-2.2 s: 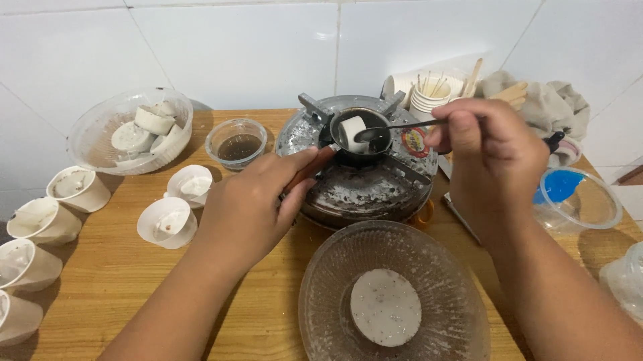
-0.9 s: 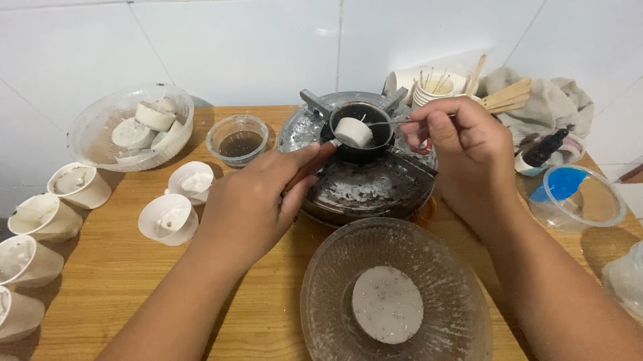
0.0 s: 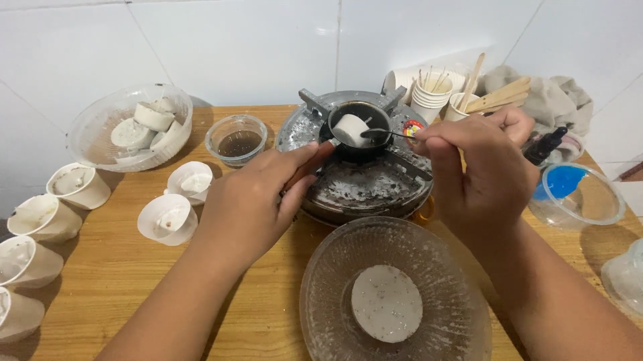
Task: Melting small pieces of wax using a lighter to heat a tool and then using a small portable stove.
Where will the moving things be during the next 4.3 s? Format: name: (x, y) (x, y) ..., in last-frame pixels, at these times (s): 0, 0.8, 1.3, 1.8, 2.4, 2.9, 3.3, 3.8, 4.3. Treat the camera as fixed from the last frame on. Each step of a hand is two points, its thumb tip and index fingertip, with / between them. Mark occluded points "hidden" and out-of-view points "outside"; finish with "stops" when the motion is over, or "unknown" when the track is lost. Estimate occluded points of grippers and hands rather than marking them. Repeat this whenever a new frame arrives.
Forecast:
long dark metal spoon: (410, 137) (407, 121) (408, 124) (416, 121) (413, 124) (426, 102) (428, 91) (408, 112) (404, 122)
right hand: (435, 133)/(420, 150) (449, 124)/(432, 122) (458, 109)/(435, 109) (468, 100)/(446, 106) (457, 106)/(438, 108) (471, 87)/(468, 97) (463, 94)/(446, 82) (441, 110)/(420, 109) (444, 121)/(421, 128)

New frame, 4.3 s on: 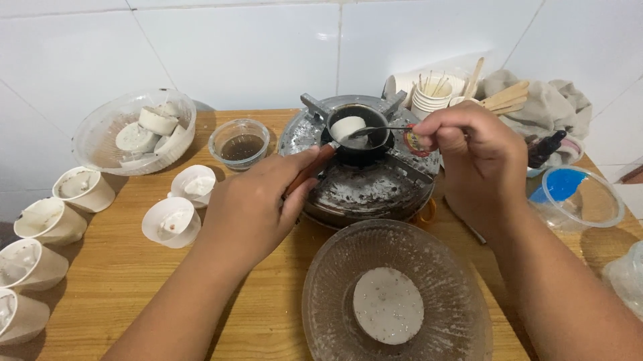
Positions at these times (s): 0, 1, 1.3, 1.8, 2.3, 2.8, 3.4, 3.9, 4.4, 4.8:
long dark metal spoon: (404, 127) (397, 137) (397, 130) (422, 124) (408, 139) (395, 134) (403, 116) stops
white wax piece with wick: (349, 131) (351, 135) (354, 138) (360, 138) (353, 132) (353, 132) (348, 121) (358, 134) (353, 124) (354, 133)
left hand: (309, 183)/(323, 152) (309, 184)/(325, 152) (310, 184)/(324, 151) (311, 183)/(323, 152) (308, 185)/(319, 152) (310, 185)/(323, 152) (295, 171)/(302, 142) (306, 179)/(311, 147) (300, 173)/(304, 139) (303, 177)/(307, 145)
right hand: (443, 126)/(421, 133) (421, 141)/(401, 145) (420, 135)/(402, 138) (472, 125)/(447, 127) (444, 135)/(417, 153) (415, 145)/(398, 150) (441, 139)/(417, 132) (438, 136)/(415, 133) (431, 128)/(410, 131) (433, 125)/(412, 123)

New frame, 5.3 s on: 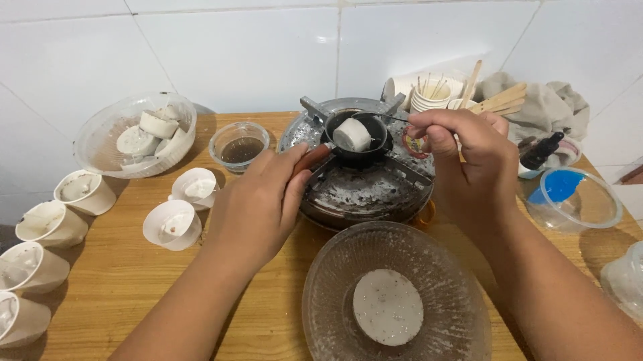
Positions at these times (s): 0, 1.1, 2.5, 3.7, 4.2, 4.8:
long dark metal spoon: (402, 119) (401, 123) (402, 142) (395, 145) (387, 137) (382, 140)
left hand: (300, 177)/(303, 148) (306, 179)/(301, 151) (306, 181)/(317, 155) stops
right hand: (435, 125)/(414, 124) (427, 129)/(408, 127) (428, 140)/(410, 142) (395, 157)/(403, 151) (406, 145)/(410, 162) (411, 143)/(413, 161)

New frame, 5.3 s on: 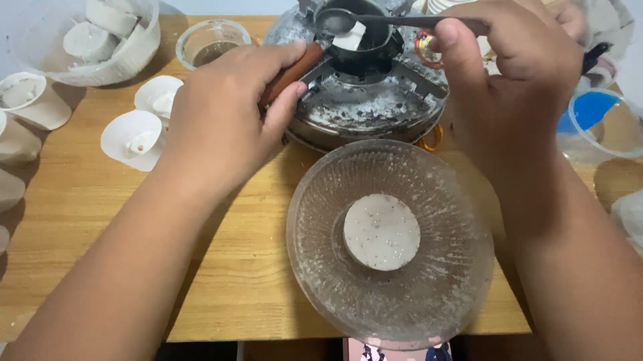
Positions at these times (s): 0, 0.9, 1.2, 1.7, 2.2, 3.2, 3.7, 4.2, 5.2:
long dark metal spoon: (400, 21) (417, 25) (411, 15) (403, 24) (416, 20) (407, 26) (408, 36) (441, 0) (424, 20)
right hand: (450, 16)/(430, 49) (457, 17)/(457, 56) (438, 19)/(436, 51) (429, 28)/(428, 53) (465, 18)/(458, 47) (440, 23)/(432, 56) (443, 26)/(441, 57) (491, 0)/(480, 26) (466, 18)/(468, 48)

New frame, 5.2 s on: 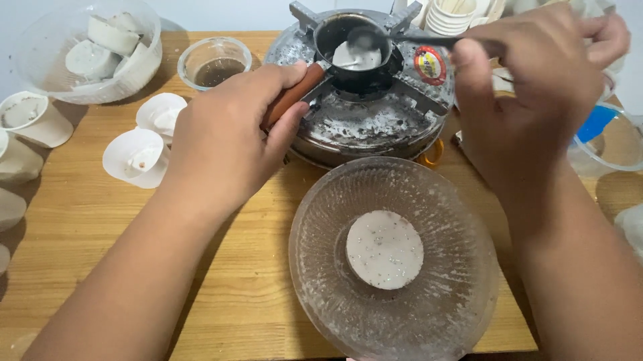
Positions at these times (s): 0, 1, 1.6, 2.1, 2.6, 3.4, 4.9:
long dark metal spoon: (424, 41) (412, 50) (411, 50) (409, 52) (435, 29) (411, 49) (414, 44)
right hand: (466, 40)/(468, 68) (435, 51)/(437, 76) (447, 45)/(449, 70) (435, 50)/(435, 74) (494, 30)/(476, 55) (435, 49)/(441, 71) (444, 47)/(445, 72)

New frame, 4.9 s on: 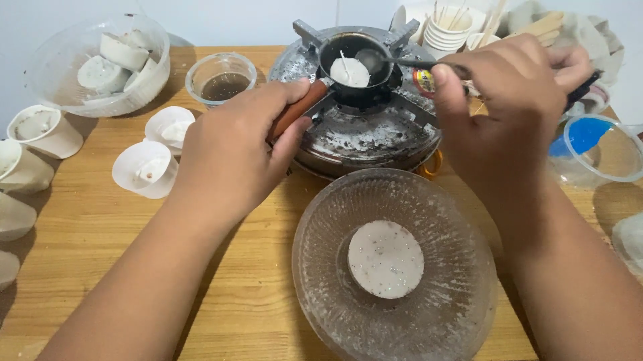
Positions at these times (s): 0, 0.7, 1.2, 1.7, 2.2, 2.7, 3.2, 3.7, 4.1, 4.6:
long dark metal spoon: (412, 63) (407, 65) (407, 64) (404, 69) (413, 60) (409, 64) (411, 61) (426, 47) (429, 43) (430, 35)
white wax piece with wick: (350, 73) (356, 72) (355, 71) (350, 76) (350, 75) (361, 73) (361, 71) stops
left hand: (298, 123)/(304, 90) (299, 124)/(306, 90) (298, 124)/(305, 90) (298, 124)/(307, 90) (299, 125)/(305, 89) (299, 124)/(306, 90) (298, 125)/(306, 90) (314, 125)/(300, 73) (300, 117)/(302, 82) (298, 115)/(303, 76)
right hand: (441, 66)/(442, 89) (443, 65)/(445, 92) (437, 67)/(440, 91) (443, 68)/(430, 91) (456, 59)/(450, 88) (453, 65)/(454, 86) (446, 67)/(451, 95) (470, 52)/(460, 80) (475, 44)/(458, 78) (479, 44)/(457, 67)

